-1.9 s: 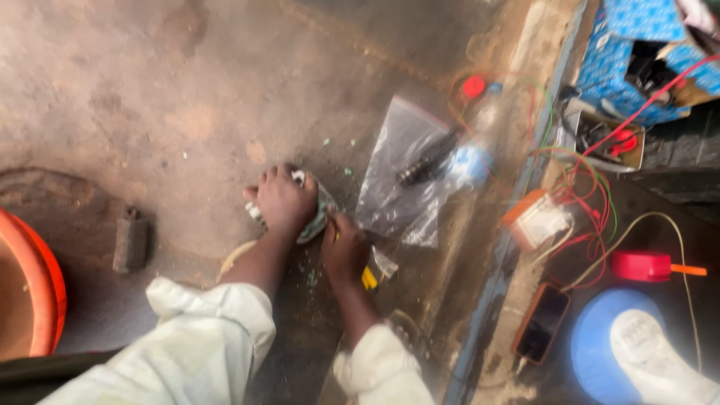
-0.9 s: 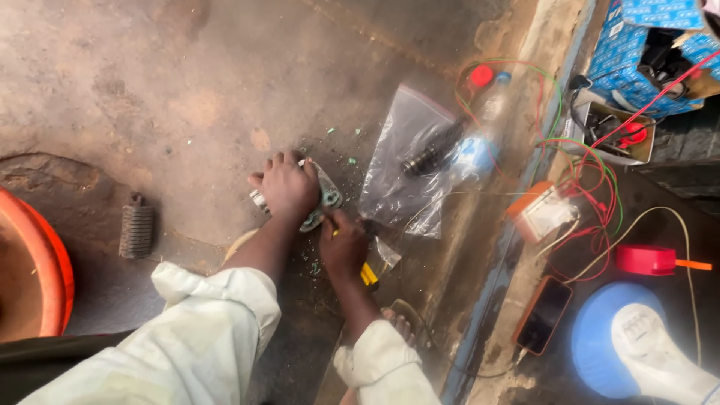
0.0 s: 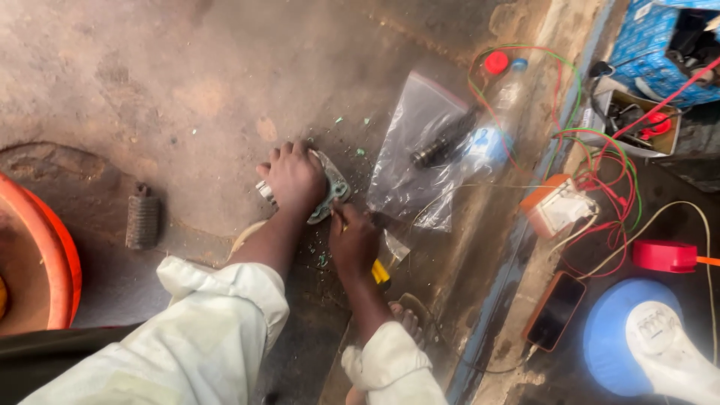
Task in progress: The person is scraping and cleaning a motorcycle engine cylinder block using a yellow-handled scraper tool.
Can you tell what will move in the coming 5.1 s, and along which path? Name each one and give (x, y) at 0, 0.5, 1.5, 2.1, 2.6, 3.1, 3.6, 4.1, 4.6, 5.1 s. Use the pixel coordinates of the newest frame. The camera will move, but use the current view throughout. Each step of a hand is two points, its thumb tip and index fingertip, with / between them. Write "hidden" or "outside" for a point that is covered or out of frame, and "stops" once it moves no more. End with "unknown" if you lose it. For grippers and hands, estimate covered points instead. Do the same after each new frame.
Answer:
yellow-handled scraper knife: (375, 266) (382, 255) (392, 245) (388, 261) (390, 258) (374, 269) (380, 263) (379, 263) (375, 266) (369, 265)
left hand: (310, 151)/(308, 145) (310, 151)/(309, 147) (323, 188)/(305, 137) (307, 167)/(320, 136) (301, 170)/(322, 157) (298, 169)/(319, 155) (293, 170)/(317, 151) (299, 165)/(317, 147) (298, 164)/(307, 152) (294, 170)/(306, 156)
right hand: (335, 210)/(336, 201) (344, 194)/(342, 190) (347, 192)/(349, 186) (345, 210)/(345, 201) (345, 205)/(347, 194) (339, 215)/(339, 206) (342, 211)/(343, 202) (335, 213)/(336, 203) (334, 213)/(336, 201) (339, 207)/(341, 198)

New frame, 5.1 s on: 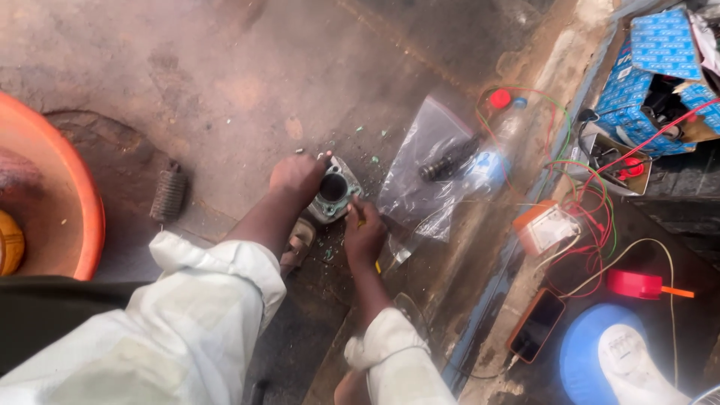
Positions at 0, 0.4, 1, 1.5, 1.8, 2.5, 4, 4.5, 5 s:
yellow-handled scraper knife: (376, 262) (380, 255) (383, 254) (391, 247) (397, 243) (396, 250) (383, 260) stops

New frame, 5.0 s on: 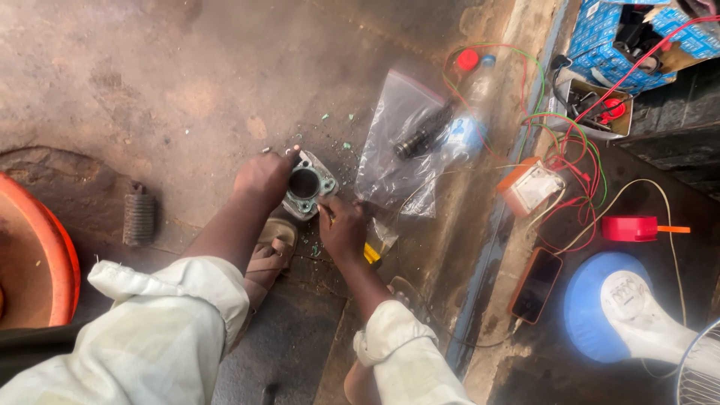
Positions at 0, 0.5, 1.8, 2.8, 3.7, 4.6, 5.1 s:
yellow-handled scraper knife: (367, 247) (369, 251) (364, 247) (339, 243) (343, 250) (382, 217) (374, 220)
left hand: (281, 166)/(299, 150) (277, 170)/(295, 149) (286, 167)/(290, 164) (278, 167)/(291, 153) (285, 166)/(289, 157) (287, 170)/(283, 166) (289, 163)/(290, 159)
right hand: (322, 208)/(322, 199) (325, 202)/(325, 194) (312, 208)/(313, 202) (321, 192)/(321, 180) (320, 204)/(319, 200) (328, 200)/(325, 195) (325, 203)/(324, 203)

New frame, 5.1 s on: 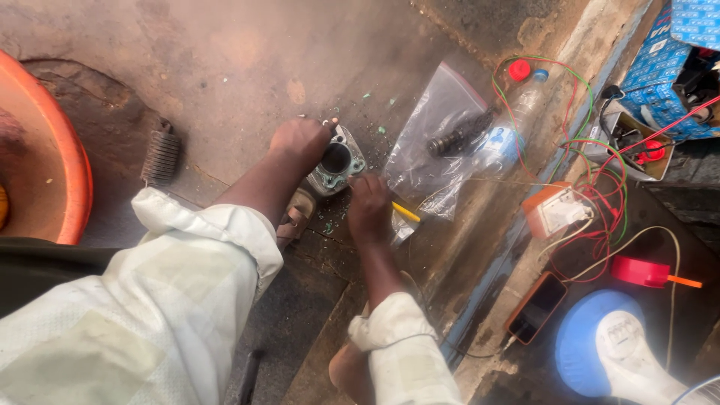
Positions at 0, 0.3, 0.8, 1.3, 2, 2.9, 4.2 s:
yellow-handled scraper knife: (399, 209) (401, 204) (406, 196) (412, 199) hidden hidden hidden
right hand: (354, 182)/(353, 182) (354, 181)/(352, 182) (362, 180)/(362, 181) (368, 180)/(370, 183) (363, 174)/(367, 165) (358, 176)/(362, 174) (353, 188)/(359, 184)

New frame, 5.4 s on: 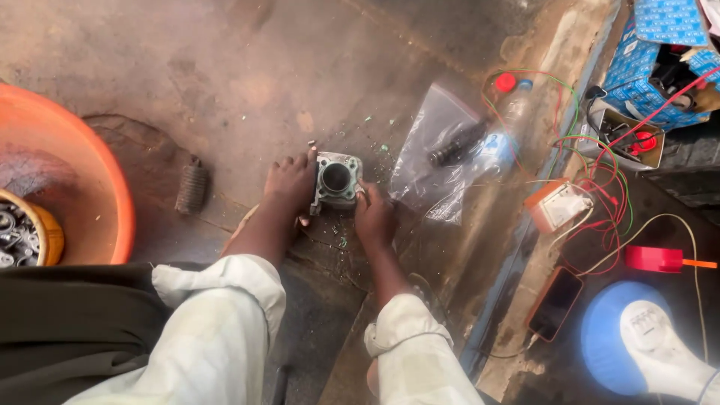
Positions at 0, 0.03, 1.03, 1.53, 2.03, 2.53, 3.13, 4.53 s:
yellow-handled scraper knife: hidden hidden (390, 249) (388, 242) (394, 237) (400, 231) (400, 236) hidden
left hand: (306, 222)/(311, 147) (304, 223)/(310, 148) (313, 192)/(314, 146) (312, 195)/(312, 146) (313, 191)/(313, 145) (312, 192)/(312, 146) stops

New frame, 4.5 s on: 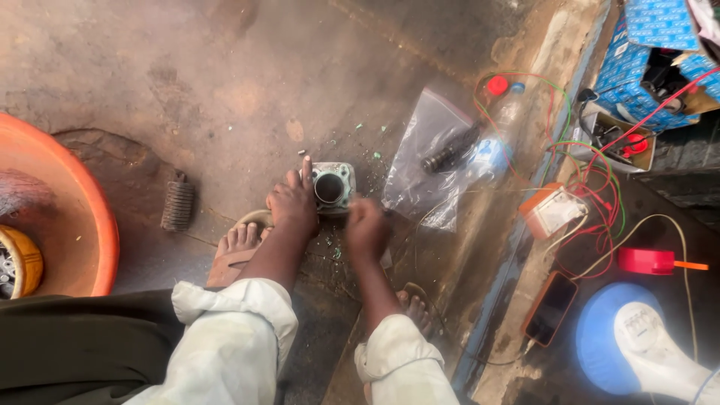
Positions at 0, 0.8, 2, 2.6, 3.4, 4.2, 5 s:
yellow-handled scraper knife: hidden (401, 247) (406, 238) (369, 249) (415, 230) (410, 241) (411, 240)
right hand: (348, 207)/(350, 199) (350, 209)/(349, 198) (350, 204)/(354, 199) (351, 207)/(352, 207) (366, 194)/(367, 192) (373, 192)/(373, 191) (359, 195)/(364, 194)

